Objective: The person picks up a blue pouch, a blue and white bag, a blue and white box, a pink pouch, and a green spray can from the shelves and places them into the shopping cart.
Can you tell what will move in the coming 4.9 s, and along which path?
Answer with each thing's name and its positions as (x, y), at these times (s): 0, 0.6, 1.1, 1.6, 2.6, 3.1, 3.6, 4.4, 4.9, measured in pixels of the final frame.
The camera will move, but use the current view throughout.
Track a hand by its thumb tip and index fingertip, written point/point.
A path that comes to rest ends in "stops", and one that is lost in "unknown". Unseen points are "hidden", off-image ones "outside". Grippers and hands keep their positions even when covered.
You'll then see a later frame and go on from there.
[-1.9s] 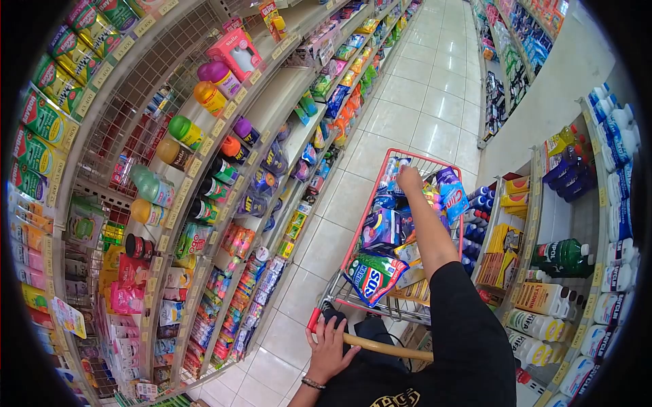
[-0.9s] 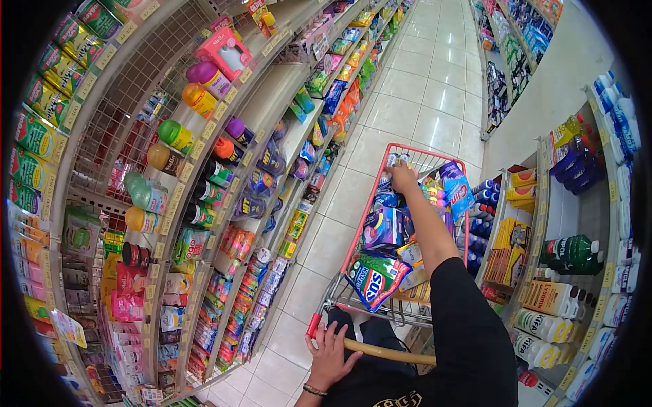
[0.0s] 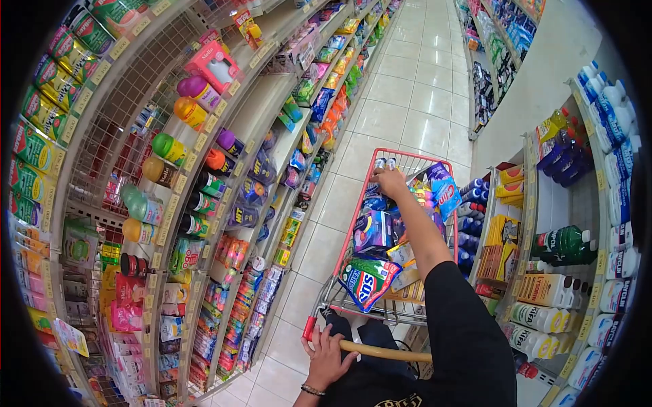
left hand: (358, 353)/(340, 338) (358, 353)/(341, 339) (358, 353)/(341, 339) (357, 353)/(340, 337) (358, 354)/(341, 339) (337, 383)/(346, 351) outside outside (232, 362)/(239, 372)
right hand: (383, 188)/(371, 183) (368, 184)/(377, 173) (388, 184)/(396, 167) (404, 218)/(402, 208) (400, 217)/(410, 198) (350, 357)/(352, 335) outside outside (378, 372)/(369, 374)

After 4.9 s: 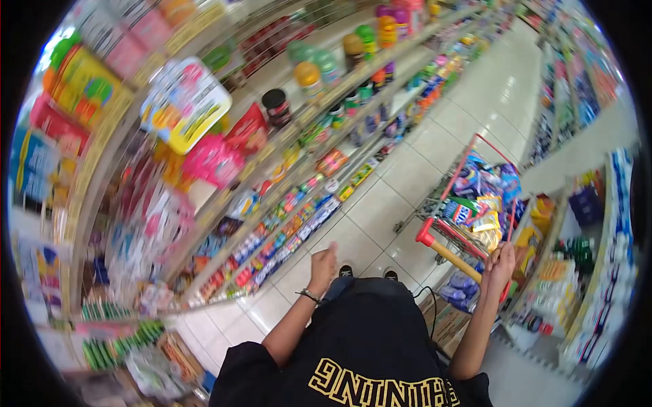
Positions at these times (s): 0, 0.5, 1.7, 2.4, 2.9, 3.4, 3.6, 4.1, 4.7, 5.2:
red shopping cart: (477, 203) (476, 206) (467, 217) (444, 237) (439, 237) (438, 238) (438, 239) (437, 238) (436, 246) (426, 259)
light blue flat pouch: hidden (209, 247) (209, 247) (210, 244) (207, 256) (204, 270) (203, 274) (224, 293) (252, 294) (318, 294)
left hand: (335, 247)/(335, 263) (323, 326)/(327, 334) (201, 255)/(186, 254) (204, 254)/(200, 251) (200, 265)/(198, 262) (194, 277)/(194, 274) (193, 279)/(194, 276) (205, 291)/(207, 287) (233, 295)/(234, 292) (295, 290)/(296, 286)
right hand: (510, 244)/(500, 249) (456, 242)/(459, 246) (431, 274)/(436, 268) (393, 299)/(401, 293) (391, 299)/(398, 295) (390, 299)/(397, 295) (390, 299)/(397, 294) (389, 300)/(396, 296) (380, 305)/(389, 297) (356, 327)/(365, 319)

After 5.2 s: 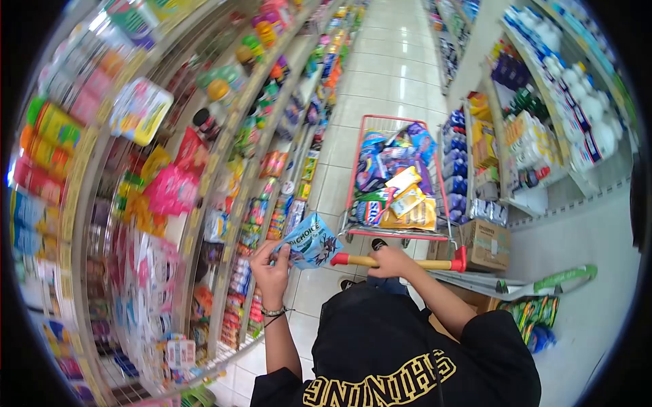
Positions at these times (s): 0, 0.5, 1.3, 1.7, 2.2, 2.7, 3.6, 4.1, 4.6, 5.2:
red shopping cart: (395, 185) (399, 188) (399, 188) (399, 188) (397, 188) (396, 188) (384, 195) (388, 204) (388, 208) (382, 207)
light blue flat pouch: (311, 242) (405, 209) (413, 203) (406, 204) (400, 188) (396, 181) stops
left hand: (288, 246)/(287, 245) (389, 196)/(393, 196) (405, 201)/(392, 183) (352, 231)/(338, 214) (337, 262)/(329, 250) (350, 273)/(338, 256) (347, 274)/(342, 260) (346, 273)/(340, 265) (348, 276)/(339, 267) (242, 306)/(239, 300)
right hand: (371, 271)/(376, 261) (446, 221)/(427, 206) (416, 208)/(420, 207) (412, 206)/(416, 204) (410, 190)/(416, 193) (407, 182)/(416, 186) (411, 215)/(412, 218) (373, 271)/(369, 259) (368, 285)/(376, 279) (364, 284)/(376, 275)

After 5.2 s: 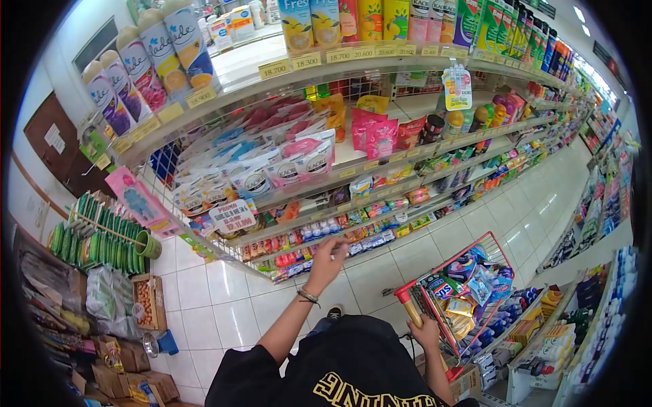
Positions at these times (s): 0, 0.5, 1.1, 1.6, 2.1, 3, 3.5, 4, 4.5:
red shopping cart: (464, 290) (465, 291) (464, 288) (472, 287) (492, 293) (490, 293) (489, 291) (482, 288) (479, 285)
pink Stella pouch: (381, 138) (380, 135) (375, 132) (405, 225) (440, 317) (509, 293) (495, 296) stops
left hand: (349, 248)/(349, 243) (377, 142)/(373, 133) (373, 126)/(368, 126) (404, 209)/(398, 211) (454, 297)/(450, 299) (427, 330)/(430, 323) (427, 330)/(431, 323) (299, 330)/(291, 328) (321, 305)/(316, 311)
right hand: (409, 322)/(419, 324) (409, 321)/(419, 321) (410, 322)/(420, 321) (413, 325)/(422, 320) (455, 315)/(454, 310) (511, 295)/(511, 296) (488, 305)/(490, 305) (477, 322)/(481, 319) (439, 336)/(440, 338)

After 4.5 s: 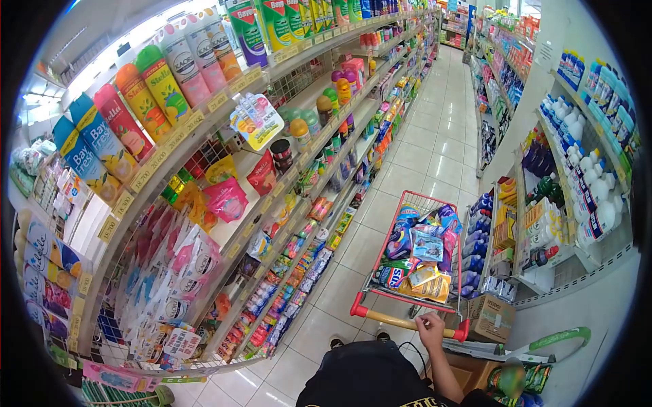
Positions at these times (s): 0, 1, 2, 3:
red shopping cart: (420, 254) (411, 257) (425, 243) (435, 212)
left hand: (307, 358)/(308, 365) (292, 360)/(294, 366) (303, 342)/(298, 338) (404, 275)/(396, 266)
right hand: (418, 318)/(420, 319) (415, 314)/(418, 319) (423, 308)/(424, 313) (429, 290)/(431, 287)

